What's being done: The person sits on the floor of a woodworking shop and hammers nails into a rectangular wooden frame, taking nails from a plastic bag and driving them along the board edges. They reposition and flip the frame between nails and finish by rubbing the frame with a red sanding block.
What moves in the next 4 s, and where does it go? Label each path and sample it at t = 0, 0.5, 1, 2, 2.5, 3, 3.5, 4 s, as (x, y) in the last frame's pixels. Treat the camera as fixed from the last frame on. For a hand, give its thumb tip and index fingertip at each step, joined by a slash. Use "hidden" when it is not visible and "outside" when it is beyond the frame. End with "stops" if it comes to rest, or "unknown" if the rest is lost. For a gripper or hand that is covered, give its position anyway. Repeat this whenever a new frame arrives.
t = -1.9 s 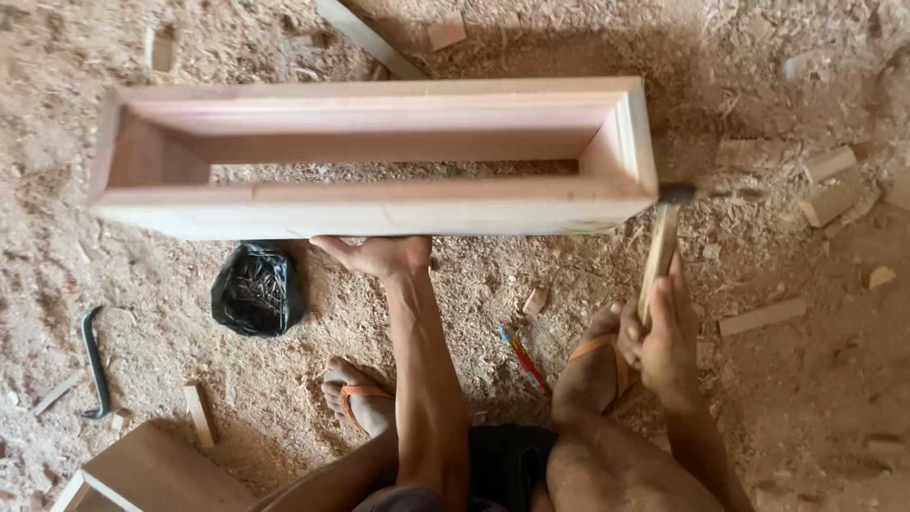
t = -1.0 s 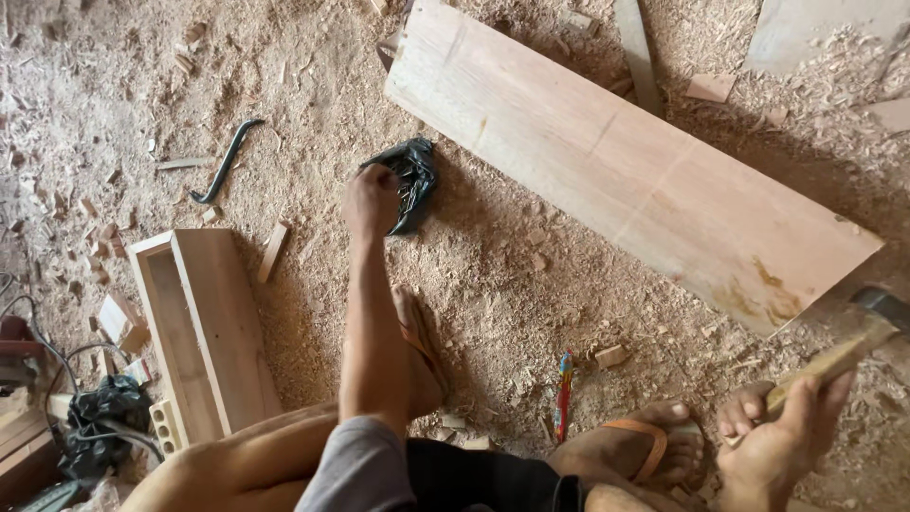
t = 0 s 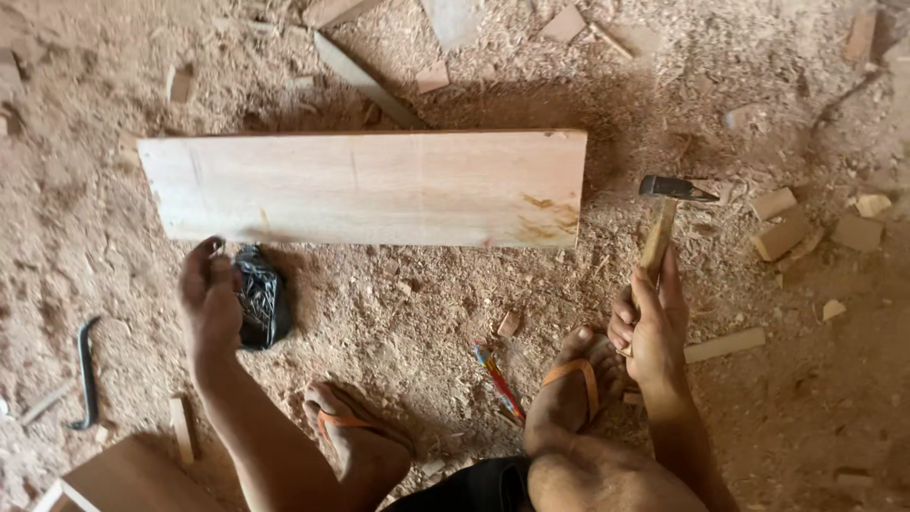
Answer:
wooden-handled hammer: (658, 236) (683, 268) (701, 282) (654, 167) (579, 105) (603, 135) (590, 136) (691, 199)
small metal nail: hidden (528, 169) (592, 150) (566, 116) hidden hidden hidden (561, 111)
left hand: (219, 262)/(221, 241) (532, 187)/(530, 186) (583, 151)/(575, 150) (559, 113)/(548, 133) (557, 129)/(565, 137) (238, 231)/(250, 231) (352, 197)/(356, 181) (561, 106)/(552, 106)
right hand: (635, 277)/(661, 236) (654, 310)/(686, 265) (671, 324)/(705, 276) (639, 231)/(670, 184) (556, 173)/(555, 177) (567, 194)/(566, 193) (565, 195)/(562, 191) (648, 253)/(644, 248)

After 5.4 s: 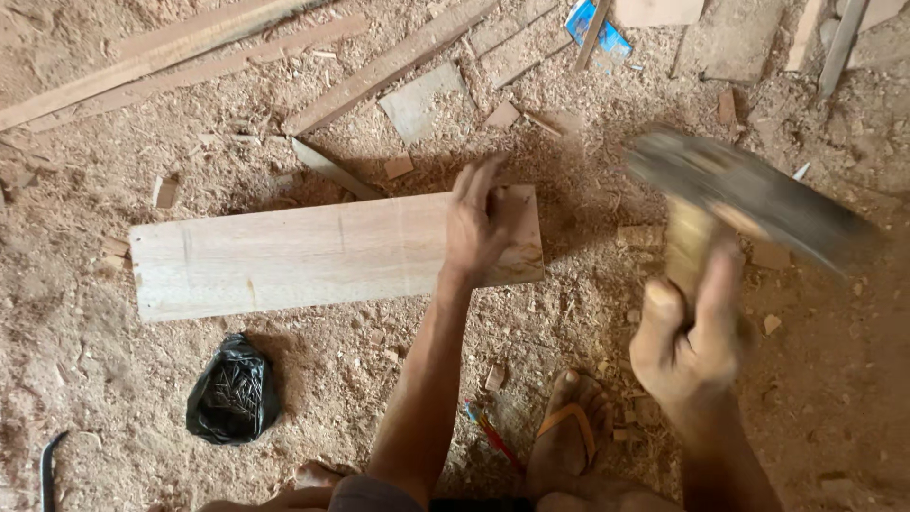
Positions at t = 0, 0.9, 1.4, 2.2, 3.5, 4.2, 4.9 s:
wooden-handled hammer: (691, 245) (564, 233) (558, 236) (558, 228) (629, 307) (574, 308) (573, 300)
left hand: (498, 192)/(508, 161) (479, 201)/(478, 149) (380, 248)/(368, 229) (226, 393)/(234, 401) (541, 275)/(537, 271) (538, 277)/(532, 269) (493, 265)/(494, 221)
right hand: (623, 270)/(652, 227) (579, 277)/(589, 241) (560, 274)/(575, 236) (561, 265)/(572, 224) (617, 348)/(613, 353) (589, 354)/(601, 313) (591, 348)/(600, 311)

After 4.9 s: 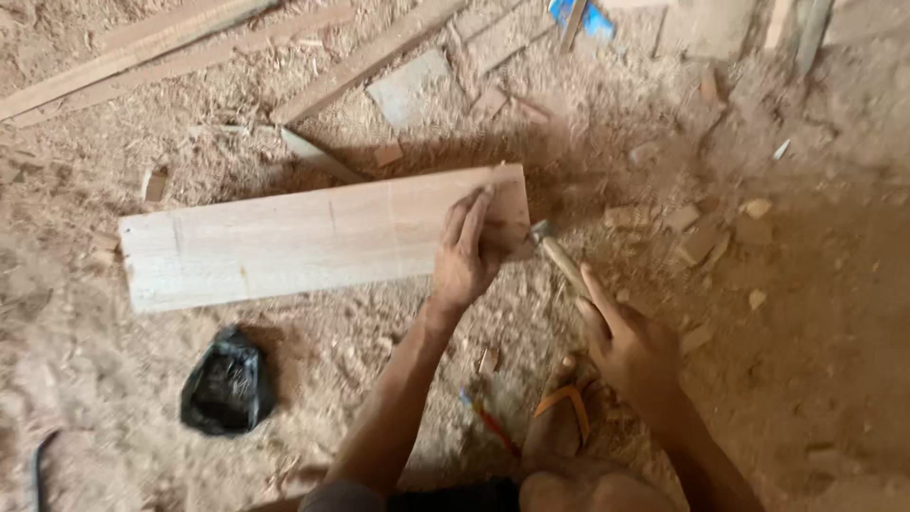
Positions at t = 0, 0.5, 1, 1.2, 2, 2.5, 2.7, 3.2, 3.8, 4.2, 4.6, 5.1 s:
long rectangular wooden frame: (330, 239) (330, 239) (330, 239) (330, 239) (323, 248) (318, 248) (315, 249) (307, 269) (281, 288) (302, 246) (336, 238) (368, 232)
wooden-handled hammer: (564, 265) (627, 329) (553, 269) (586, 259) (580, 346) (641, 286) (534, 272) (544, 302) (529, 341) (538, 330) (558, 329) (611, 299)
left hand: (485, 236)/(485, 189) (480, 235)/(475, 185) (486, 233)/(477, 183) (492, 274)/(496, 215) (400, 228)/(400, 216) (428, 233)/(409, 210) (420, 228)/(407, 214) (396, 221)/(401, 226) (390, 262)/(385, 255) (455, 333)/(449, 274) (454, 287)/(425, 277) (464, 271)/(436, 262)
right hand: (583, 310)/(591, 274) (584, 313)/(587, 276) (573, 307)/(580, 270) (591, 297)/(606, 261) (578, 378)/(582, 352) (618, 319)/(623, 295) (534, 306)/(545, 273) (550, 341)/(552, 304) (525, 367)/(531, 343) (534, 365)/(544, 334) (560, 370)/(566, 341) (609, 339)/(609, 311)

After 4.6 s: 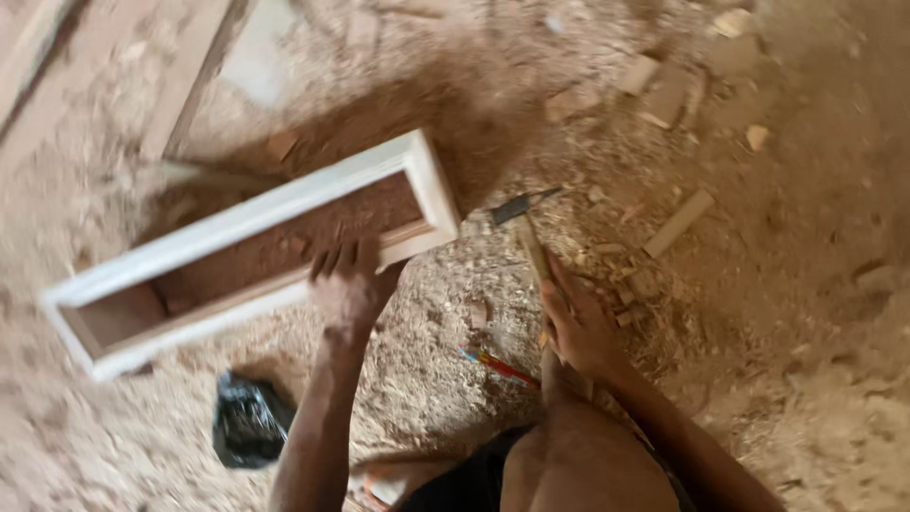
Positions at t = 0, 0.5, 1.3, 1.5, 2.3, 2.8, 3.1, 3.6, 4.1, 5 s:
long rectangular wooden frame: (256, 253) (286, 232) (273, 237) (267, 237) (262, 246) (264, 286) (247, 294) (230, 261) (215, 267) (239, 287)
wooden-handled hammer: (535, 249) (577, 196) (522, 216) (549, 189) (479, 234) (527, 264) (553, 268) (551, 269) (551, 263) (551, 241)
left hand: (409, 248)/(374, 251) (412, 226)/(378, 230) (399, 229)/(378, 232) (399, 222)/(377, 232) (394, 220)/(375, 225) (400, 252)/(394, 241) (399, 257)/(385, 243) (401, 242)/(377, 216) (277, 255)/(235, 265) (146, 445)/(157, 444)
right hand: (548, 293)/(549, 256) (585, 244)/(580, 208) (524, 254)/(513, 219) (530, 246)/(538, 205) (486, 275)/(484, 236) (520, 305)/(525, 292) (537, 309)/(541, 290) (535, 304)/(535, 285) (542, 305)/(544, 302) (550, 277)/(555, 279)

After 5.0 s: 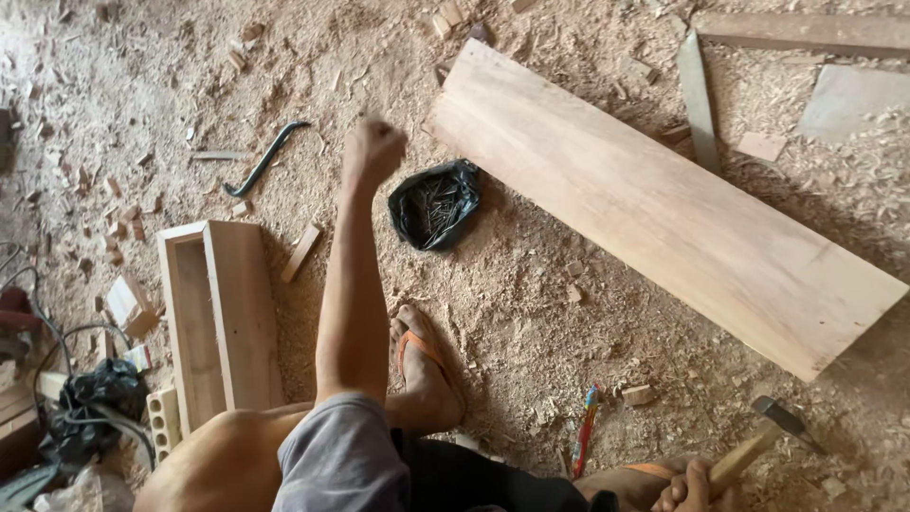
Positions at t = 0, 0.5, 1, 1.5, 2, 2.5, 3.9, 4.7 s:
wooden-handled hammer: (739, 455) (732, 442) (728, 439) (727, 436) (723, 434) (725, 436) (762, 490) outside
small metal nail: hidden hidden hidden hidden hidden hidden (823, 380) (794, 372)
left hand: (396, 139)/(399, 148) (444, 198)/(443, 193) (437, 195)/(433, 204) (418, 193)/(424, 201) (447, 201)/(449, 191) (457, 185)/(451, 201) (805, 366)/(809, 360) (778, 345)/(794, 357)
right hand: (697, 464)/(692, 467) (689, 458)/(695, 460) (686, 459)/(691, 460) (683, 455)/(688, 456) (681, 454)/(686, 453) (686, 458)/(687, 456) (710, 494)/(698, 486) outside

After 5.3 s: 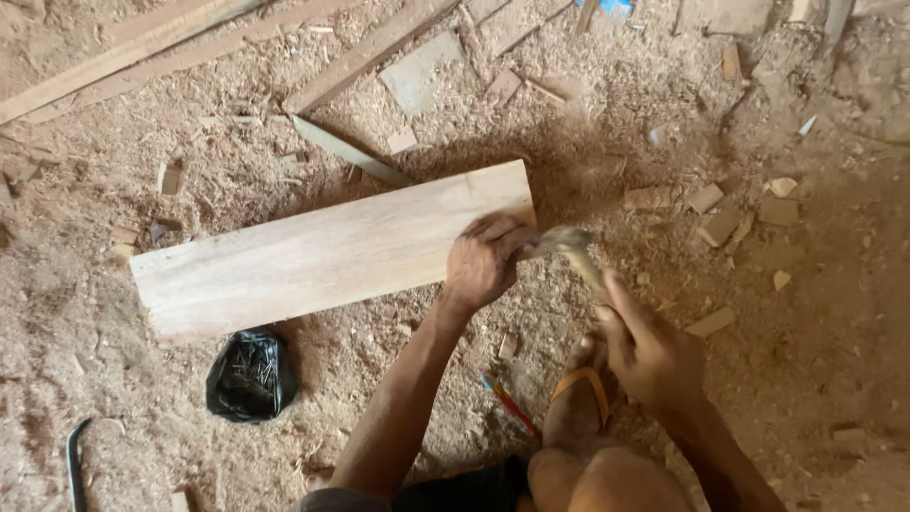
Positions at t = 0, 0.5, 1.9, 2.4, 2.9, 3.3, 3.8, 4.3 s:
wooden-handled hammer: (587, 270) (697, 368) (565, 265) (578, 266) (591, 269) (641, 265) (595, 237) (606, 236)
small metal nail: hidden hidden hidden (485, 215) (551, 254) (578, 291) (540, 234) (506, 182)
left hand: (518, 244)/(530, 239) (465, 226)/(471, 195) (466, 215)/(466, 182) (480, 222)/(488, 187) (551, 267)/(566, 249) (567, 298)/(576, 285) (504, 194)/(506, 193) (508, 180)/(499, 181)
right hand: (606, 319)/(615, 283) (620, 311)/(623, 282) (579, 306)/(586, 272) (552, 300)/(551, 279) (559, 307)/(556, 309) (599, 302)/(586, 303) (574, 279)/(566, 280) (593, 279)/(584, 278)

